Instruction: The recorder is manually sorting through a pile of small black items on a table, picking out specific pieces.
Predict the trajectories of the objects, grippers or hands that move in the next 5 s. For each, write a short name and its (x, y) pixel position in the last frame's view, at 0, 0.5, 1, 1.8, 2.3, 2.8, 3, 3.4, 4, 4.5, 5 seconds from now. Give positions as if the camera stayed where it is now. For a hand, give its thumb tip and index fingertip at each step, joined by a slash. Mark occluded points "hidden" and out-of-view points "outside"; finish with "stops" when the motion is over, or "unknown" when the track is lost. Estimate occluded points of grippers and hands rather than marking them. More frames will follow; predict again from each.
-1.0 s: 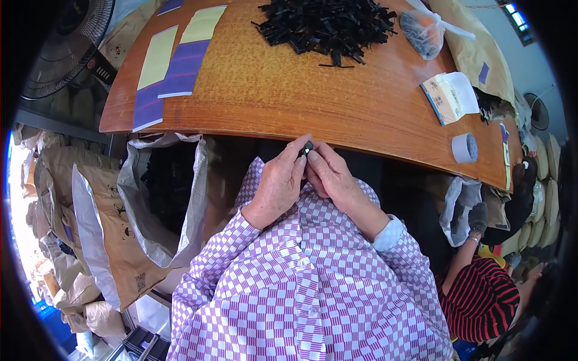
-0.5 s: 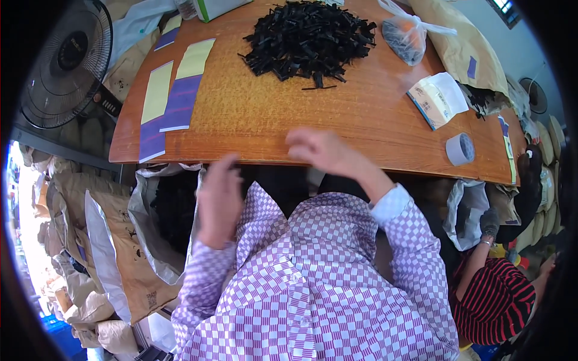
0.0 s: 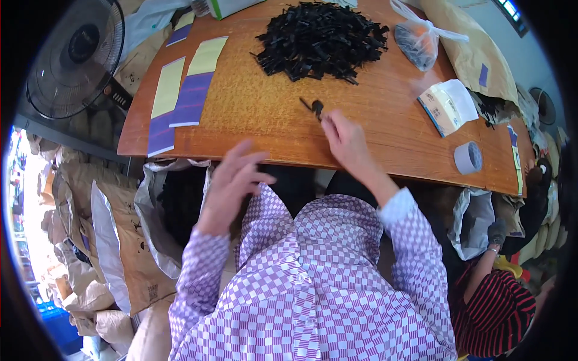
small black plastic part: (317, 107) (302, 167) (305, 171) (311, 171) (305, 180) (301, 185) (300, 183) (302, 181) (207, 161) hidden hidden
small black plastic part: hidden hidden hidden hidden hidden hidden hidden hidden hidden (344, 79) (310, 132)
small metal blade: hidden hidden hidden hidden (326, 167) (314, 174) (312, 181) (309, 184) (342, 123) (364, 80) (339, 143)
left hand: (249, 165)/(247, 144) (293, 168)/(302, 156) (306, 183)/(306, 162) (307, 182)/(309, 160) (298, 183)/(303, 163) (305, 196)/(309, 171) (305, 194)/(306, 173) (304, 188)/(304, 175) (219, 167)/(215, 157) (231, 167)/(227, 146) (296, 136)/(310, 130)
right hand: (326, 124)/(329, 120) (316, 188)/(314, 181) (315, 177)/(307, 168) (316, 175)/(308, 166) (320, 173)/(314, 170) (309, 183)/(307, 187) (308, 188)/(308, 192) (313, 185)/(311, 186) (333, 114)/(339, 109) (358, 88)/(364, 97) (335, 147)/(337, 150)

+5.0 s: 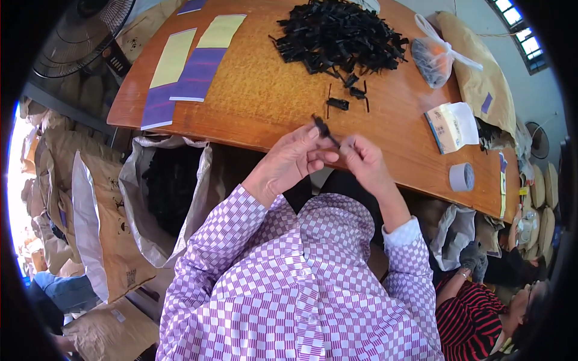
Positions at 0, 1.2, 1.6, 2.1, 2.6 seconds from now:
small black plastic part: (322, 128) (319, 172) (340, 165) (373, 189) (380, 187)
small metal blade: (348, 144) hidden hidden (391, 180) (399, 179)
left hand: (309, 131)/(322, 127) (320, 177)/(326, 166) (343, 166)/(347, 151) (378, 188)/(388, 171) (387, 184)/(397, 169)
right hand: (344, 147)/(345, 151) (332, 179)/(327, 178) (350, 176)/(346, 174) (386, 184)/(376, 175) (390, 183)/(380, 178)

